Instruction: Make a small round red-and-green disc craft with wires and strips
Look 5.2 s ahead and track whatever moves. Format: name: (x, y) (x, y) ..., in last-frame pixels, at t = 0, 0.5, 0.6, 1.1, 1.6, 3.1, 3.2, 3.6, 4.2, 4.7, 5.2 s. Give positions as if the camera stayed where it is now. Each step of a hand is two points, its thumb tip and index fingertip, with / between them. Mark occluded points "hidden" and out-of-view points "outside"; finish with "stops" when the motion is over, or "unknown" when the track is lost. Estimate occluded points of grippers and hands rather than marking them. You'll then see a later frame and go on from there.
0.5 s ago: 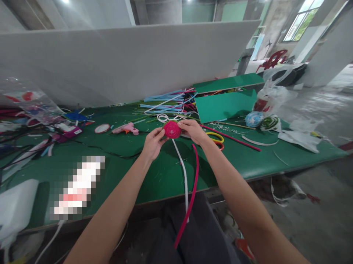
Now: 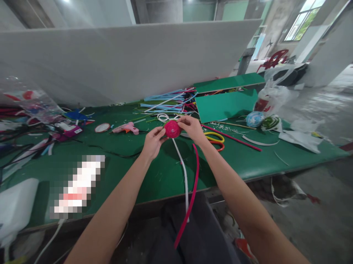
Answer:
curved red fuzzy strip: (192, 198) (192, 198) (192, 198) (192, 198) (192, 198) (192, 198) (192, 198) (192, 198) (192, 198) (196, 183) (219, 129)
left hand: (167, 130)/(165, 129) (167, 130)/(165, 129) (167, 130)/(165, 129) (166, 130)/(164, 129) (167, 128)/(168, 129) (170, 132)/(169, 132) (170, 132)/(169, 132) (169, 130)/(168, 131) (173, 134)/(174, 132) (164, 130)/(163, 127) (172, 133)/(173, 132)
right hand: (178, 123)/(178, 123) (178, 124)/(175, 120) (178, 124)/(175, 119) (178, 125)/(174, 123) (177, 124)/(178, 124) (195, 136)/(189, 144) (195, 172)/(188, 175) unknown

